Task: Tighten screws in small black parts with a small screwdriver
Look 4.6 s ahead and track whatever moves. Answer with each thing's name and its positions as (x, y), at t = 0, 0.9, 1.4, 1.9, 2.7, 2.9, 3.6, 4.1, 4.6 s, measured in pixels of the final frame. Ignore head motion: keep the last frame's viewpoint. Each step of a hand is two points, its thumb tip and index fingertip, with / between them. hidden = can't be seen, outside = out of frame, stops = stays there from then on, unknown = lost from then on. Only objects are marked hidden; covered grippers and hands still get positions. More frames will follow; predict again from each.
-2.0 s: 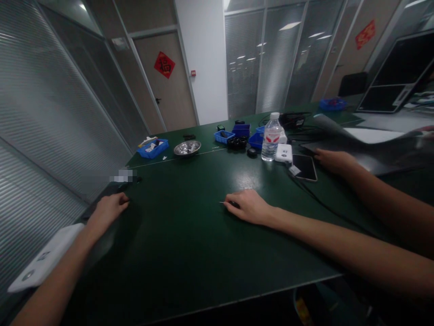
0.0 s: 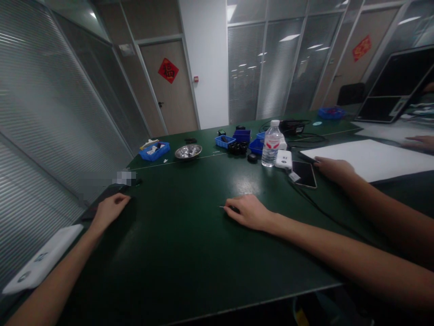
small black plastic part: (128, 199) (139, 197) (219, 218) (208, 217) (208, 218) (208, 218) (217, 218) stops
left hand: (129, 199)/(128, 200) (142, 198)/(143, 195) (217, 224)/(226, 218) (214, 221)/(217, 216) (213, 220)/(217, 216) stops
right hand: (227, 210)/(228, 212) (226, 210)/(227, 211) (226, 210)/(228, 212) (228, 218)/(228, 218) (227, 219)/(230, 220) (228, 219)/(230, 219) (227, 218)/(227, 219) stops

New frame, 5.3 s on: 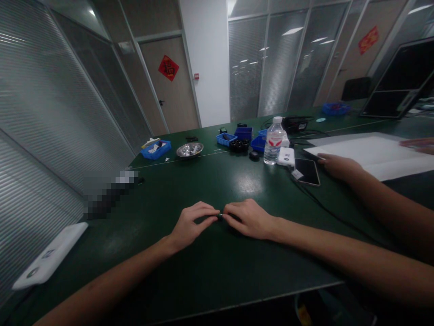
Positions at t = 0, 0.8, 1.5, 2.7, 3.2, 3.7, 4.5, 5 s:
small black plastic part: (220, 217) (220, 216) (218, 215) (215, 217) (199, 207) (141, 197) (136, 191) (133, 192)
left hand: (215, 220)/(222, 214) (214, 218)/(220, 211) (214, 218)/(218, 208) (216, 226)/(220, 203) (196, 206)/(198, 203) (139, 199)/(139, 195) (136, 197)/(135, 192) (133, 196)/(130, 188)
right hand: (226, 220)/(227, 220) (225, 216)/(228, 222) (224, 215)/(227, 221) (226, 209)/(227, 215) (225, 218)/(227, 221) stops

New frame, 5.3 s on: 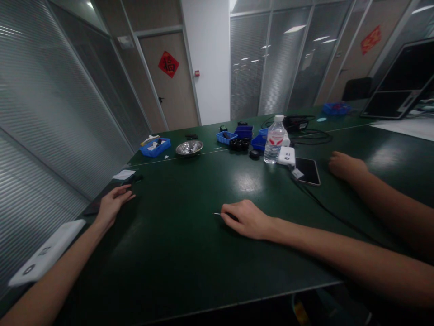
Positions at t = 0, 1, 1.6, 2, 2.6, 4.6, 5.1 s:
small screwdriver: (223, 215) (223, 215) (225, 215) (227, 216) (227, 218) hidden (231, 207)
small black plastic part: (132, 189) (180, 207) (208, 218) (208, 217) (211, 220) hidden (215, 222)
left hand: (132, 194)/(130, 186) (182, 211)/(186, 206) (213, 222)/(218, 218) (212, 222)/(218, 215) (215, 224)/(218, 220) unknown

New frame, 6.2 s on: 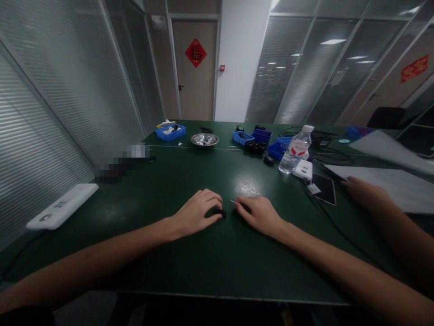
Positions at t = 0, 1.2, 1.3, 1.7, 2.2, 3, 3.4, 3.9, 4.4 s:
small black plastic part: (216, 213) (143, 172) (143, 172) (142, 172) (143, 173) (144, 174) (142, 173) (144, 173) (189, 189)
left hand: (222, 218)/(225, 212) (144, 175)/(147, 171) (143, 175)/(146, 171) (142, 173)/(146, 170) (140, 173)/(146, 172) (143, 176)/(144, 174) (144, 177)/(147, 176) (146, 176)/(148, 175) (186, 187)/(191, 188)

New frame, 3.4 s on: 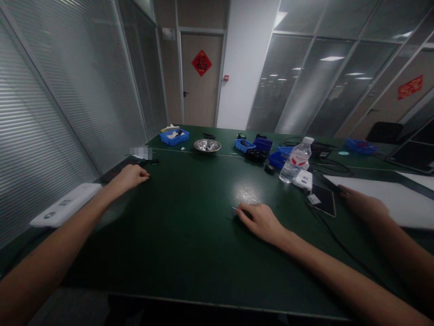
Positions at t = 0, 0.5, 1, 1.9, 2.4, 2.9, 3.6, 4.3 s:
small screwdriver: (242, 211) (243, 211) (242, 213) (238, 220) (235, 220) (235, 219) (234, 220) (236, 217)
small black plastic part: (146, 176) (147, 176) (191, 193) (219, 217) (220, 219) (220, 217) (226, 220) (222, 218)
left hand: (148, 179)/(150, 178) (149, 179)/(151, 177) (188, 191)/(194, 192) (221, 222)/(226, 218) (221, 223)/(227, 219) (222, 220)/(226, 217) (223, 224)/(232, 219) (224, 224)/(232, 215)
right hand: (239, 212)/(240, 217) (239, 212)/(239, 217) (239, 214)/(239, 217) (236, 222)/(238, 224) (235, 223)/(237, 225) (234, 222)/(235, 223) (233, 224)/(233, 224) (234, 219)/(234, 219)

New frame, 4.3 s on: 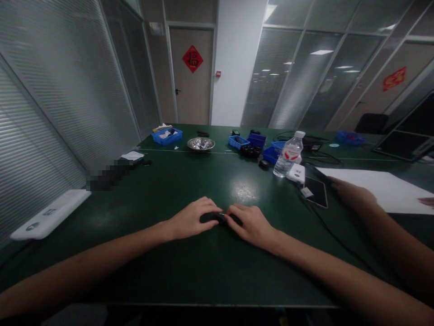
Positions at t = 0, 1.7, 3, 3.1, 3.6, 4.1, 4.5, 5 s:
small black plastic part: (216, 218) (219, 218) (219, 218) (219, 218) (214, 218) (211, 217) (183, 190) (129, 178)
right hand: (228, 218)/(228, 219) (233, 215)/(236, 216) stops

